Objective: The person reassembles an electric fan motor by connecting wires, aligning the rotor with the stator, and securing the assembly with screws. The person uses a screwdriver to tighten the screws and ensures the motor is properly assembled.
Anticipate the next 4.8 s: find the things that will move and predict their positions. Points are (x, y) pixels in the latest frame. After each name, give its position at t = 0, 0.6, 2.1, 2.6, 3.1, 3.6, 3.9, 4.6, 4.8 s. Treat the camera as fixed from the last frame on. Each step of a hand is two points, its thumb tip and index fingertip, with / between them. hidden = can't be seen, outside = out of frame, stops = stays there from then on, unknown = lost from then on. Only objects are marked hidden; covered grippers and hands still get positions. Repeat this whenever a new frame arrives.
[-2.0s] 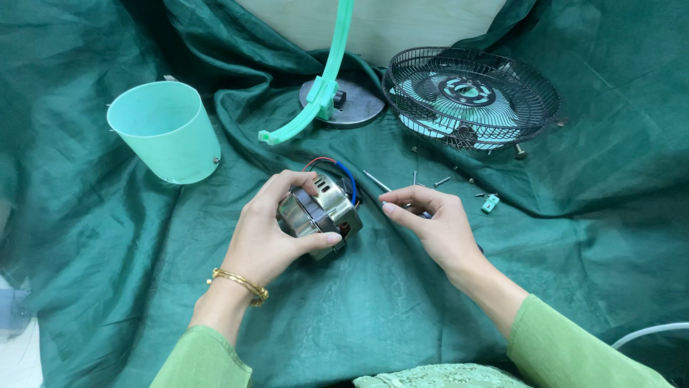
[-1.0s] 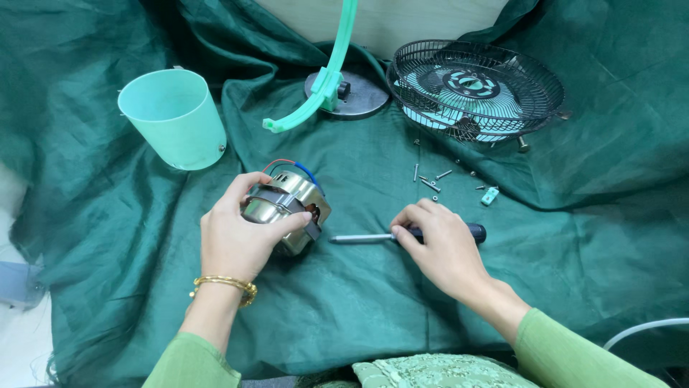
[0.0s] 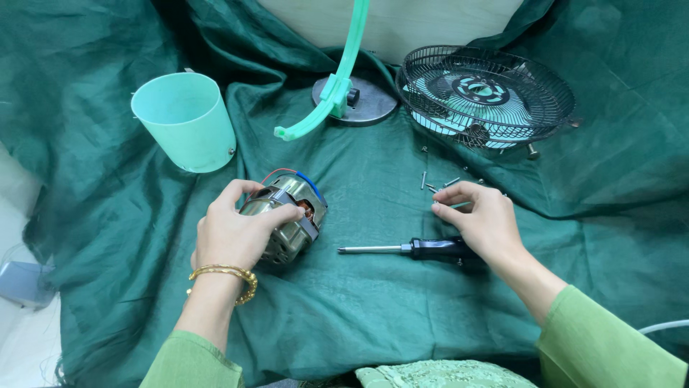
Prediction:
metal fan motor with wires: (283, 220) (323, 190) (334, 206) (338, 199) (332, 201) stops
small metal nut: (436, 200) (437, 215) hidden (368, 176) (367, 196) (367, 196) (360, 198) stops
left hand: (297, 216)/(263, 196) (339, 200)/(300, 165) (301, 214)/(324, 184) (327, 249)/(364, 198) (342, 227)/(352, 203) stops
right hand: (435, 208)/(437, 198) (438, 222)/(441, 214) (368, 177)/(359, 182) (373, 181)/(369, 178) (376, 210)/(373, 196) (376, 203)/(378, 192) (365, 209)/(366, 196) stops

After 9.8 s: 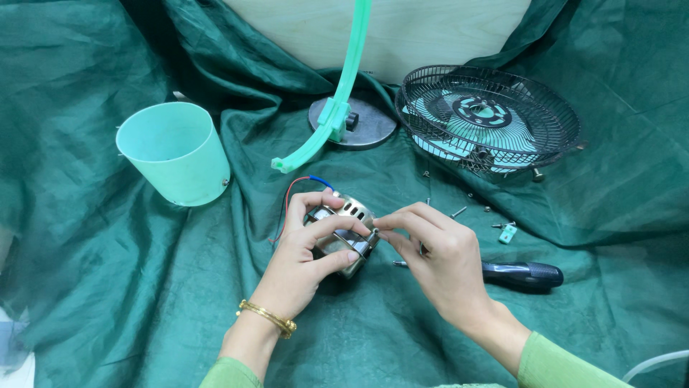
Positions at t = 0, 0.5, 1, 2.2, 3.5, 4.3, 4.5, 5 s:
right hand: (386, 238)/(381, 222) (382, 234)/(383, 224) (380, 238)/(381, 226) (381, 238)/(384, 225) (383, 237)/(385, 231) (374, 227)/(379, 233) (381, 228)/(397, 228) (379, 234)/(381, 232)

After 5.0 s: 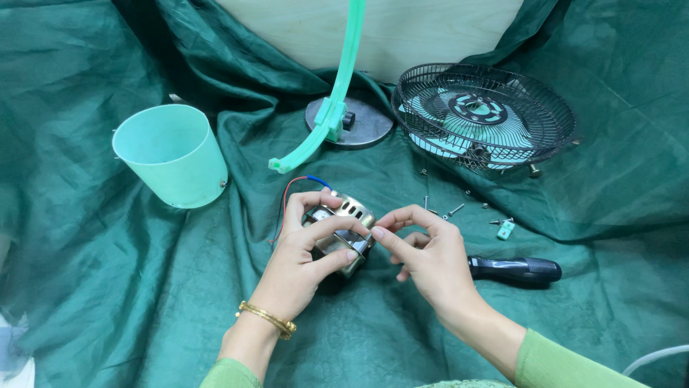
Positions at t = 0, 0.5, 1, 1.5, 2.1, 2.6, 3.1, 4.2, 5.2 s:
right hand: (375, 234)/(378, 232) (375, 245)/(377, 233) (380, 232)/(380, 225) (377, 235)/(381, 228) (378, 234)/(381, 224) (377, 236)/(376, 223) (376, 235)/(376, 226) (382, 226)/(379, 221) (371, 220)/(374, 212)

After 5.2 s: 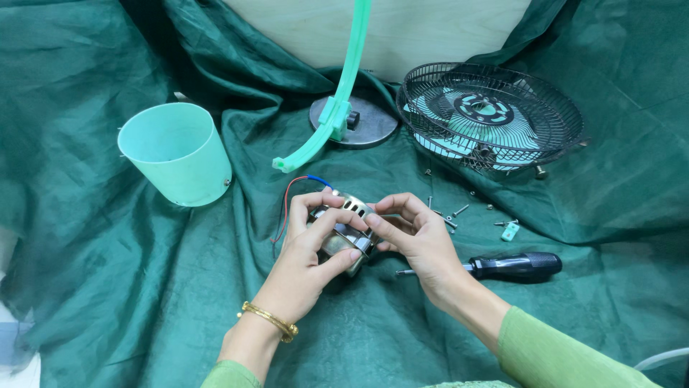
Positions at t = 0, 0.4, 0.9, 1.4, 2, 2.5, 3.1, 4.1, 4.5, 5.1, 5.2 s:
left hand: (357, 258)/(358, 228) (356, 258)/(357, 229) (357, 259)/(358, 228) (356, 257)/(361, 230) (373, 263)/(368, 230) (372, 263)/(364, 234) (370, 262)/(363, 237) (369, 252)/(364, 231) (358, 268)/(365, 231) stops
right hand: (372, 219)/(375, 211) (377, 212)/(373, 211) (377, 219)/(374, 212) (379, 238)/(374, 226) (380, 241)/(377, 230) (381, 242)/(379, 230) (378, 242)/(382, 230) (376, 232)/(384, 223) (381, 235)/(387, 226) (387, 240)/(377, 223) (392, 240)/(376, 221)

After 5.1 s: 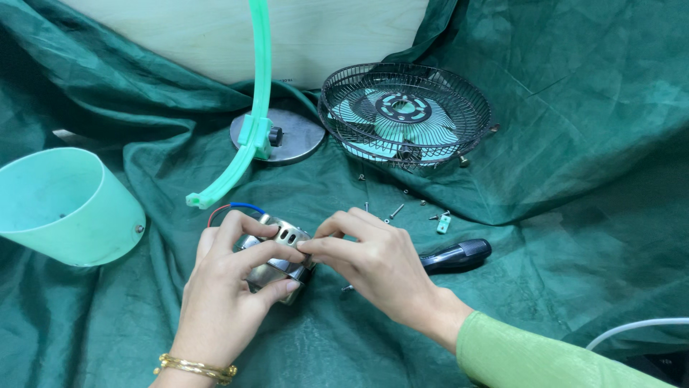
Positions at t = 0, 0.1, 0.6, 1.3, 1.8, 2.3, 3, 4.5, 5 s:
right hand: (318, 259)/(304, 245) (323, 259)/(302, 243) (321, 257)/(315, 248) (312, 257)/(306, 246) (313, 254)/(315, 242) (312, 252)/(318, 245) (311, 249)/(316, 242) (310, 247)/(314, 241) (307, 254)/(313, 244)

